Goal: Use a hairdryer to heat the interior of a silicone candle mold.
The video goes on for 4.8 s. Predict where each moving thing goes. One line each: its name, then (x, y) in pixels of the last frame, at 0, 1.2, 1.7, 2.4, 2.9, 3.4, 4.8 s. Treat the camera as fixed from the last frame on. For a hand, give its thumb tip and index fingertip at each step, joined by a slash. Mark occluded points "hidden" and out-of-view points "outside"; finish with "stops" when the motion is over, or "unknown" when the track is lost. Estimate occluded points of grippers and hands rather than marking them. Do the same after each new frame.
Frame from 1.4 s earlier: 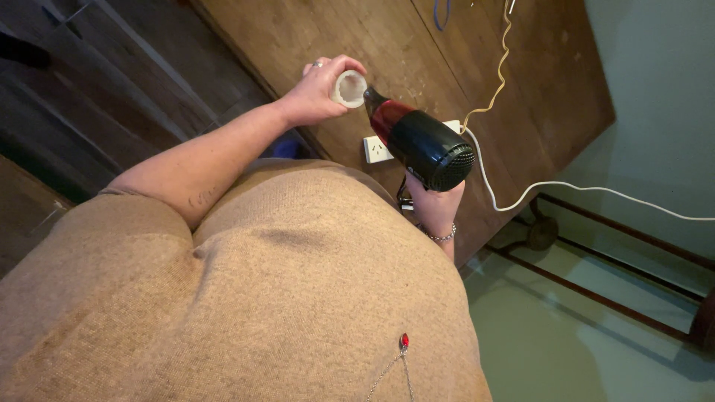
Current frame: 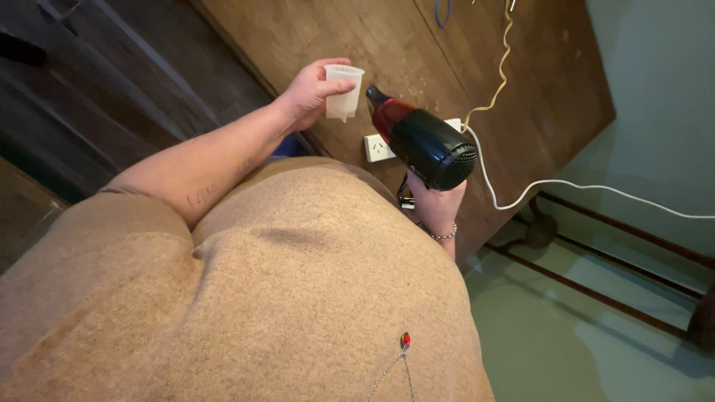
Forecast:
left hand: (349, 82)/(349, 62) (357, 110)/(361, 80) (353, 106)/(356, 76) (352, 107)/(353, 76) (347, 100)/(350, 63) (351, 103)/(333, 90) (343, 109)/(351, 61)

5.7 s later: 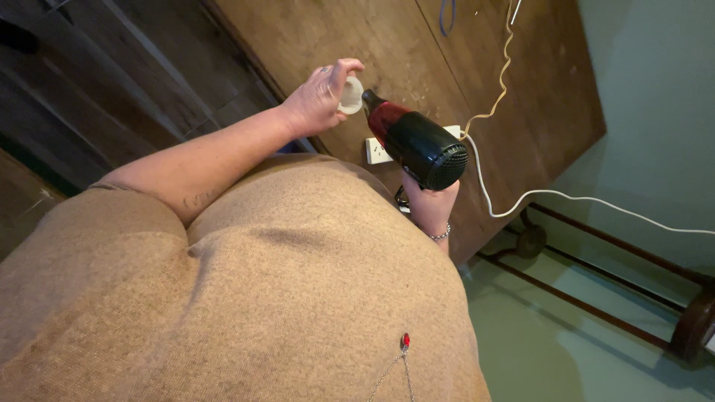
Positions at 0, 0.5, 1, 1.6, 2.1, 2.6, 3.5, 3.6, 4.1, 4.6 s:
left hand: (347, 114)/(358, 68) (347, 114)/(357, 68) (346, 115)/(356, 67) (347, 114)/(356, 68) (345, 112)/(358, 67) (341, 107)/(355, 67) (355, 112)/(354, 85) (353, 113)/(354, 82) (352, 116)/(349, 72) (351, 116)/(348, 72)

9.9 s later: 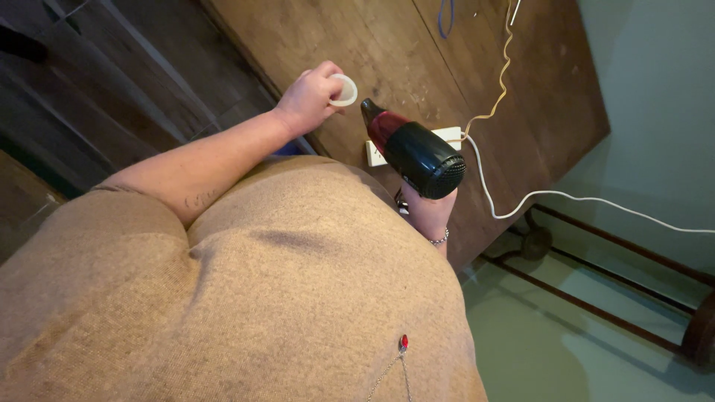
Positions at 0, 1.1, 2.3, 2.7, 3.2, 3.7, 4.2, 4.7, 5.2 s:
left hand: (345, 111)/(341, 97) (334, 112)/(350, 76) (348, 117)/(352, 79) (347, 122)/(342, 104) (350, 119)/(334, 101) (345, 112)/(345, 91) (347, 114)/(336, 97) (346, 120)/(349, 81) (345, 113)/(343, 86)

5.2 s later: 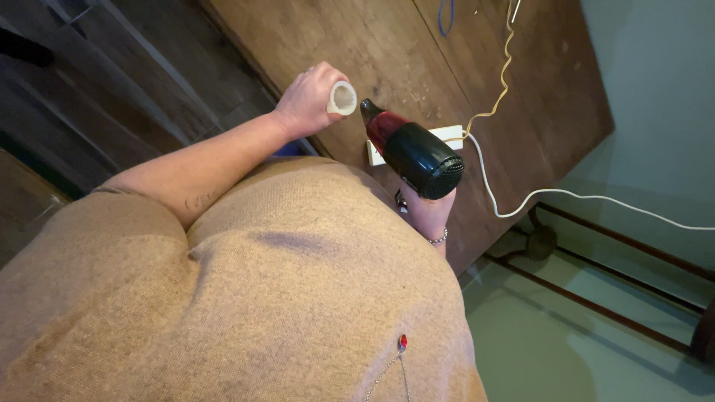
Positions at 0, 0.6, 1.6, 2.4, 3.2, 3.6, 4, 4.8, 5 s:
left hand: (346, 114)/(344, 86) (354, 123)/(344, 77) (339, 113)/(349, 94) (348, 116)/(333, 103) (336, 116)/(346, 84) (341, 114)/(347, 72) stops

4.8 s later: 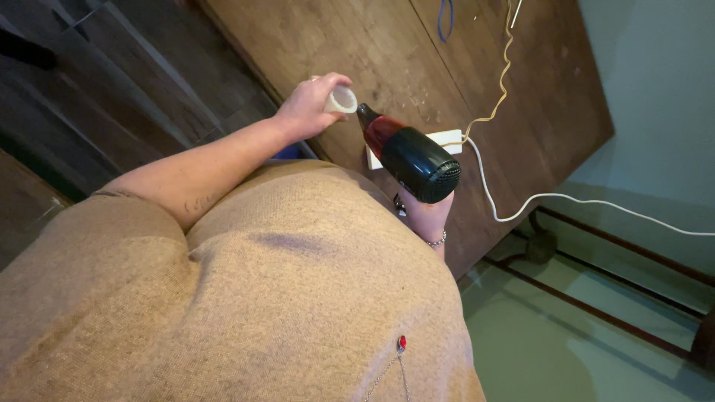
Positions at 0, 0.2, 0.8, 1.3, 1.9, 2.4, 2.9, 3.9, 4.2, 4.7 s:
left hand: (346, 118)/(346, 82) (346, 117)/(346, 80) (353, 124)/(346, 77) (343, 121)/(348, 86) (346, 115)/(338, 106) (334, 108)/(338, 104) (334, 105)/(338, 101) (334, 108)/(332, 110) (340, 112)/(337, 103) (336, 119)/(347, 88)

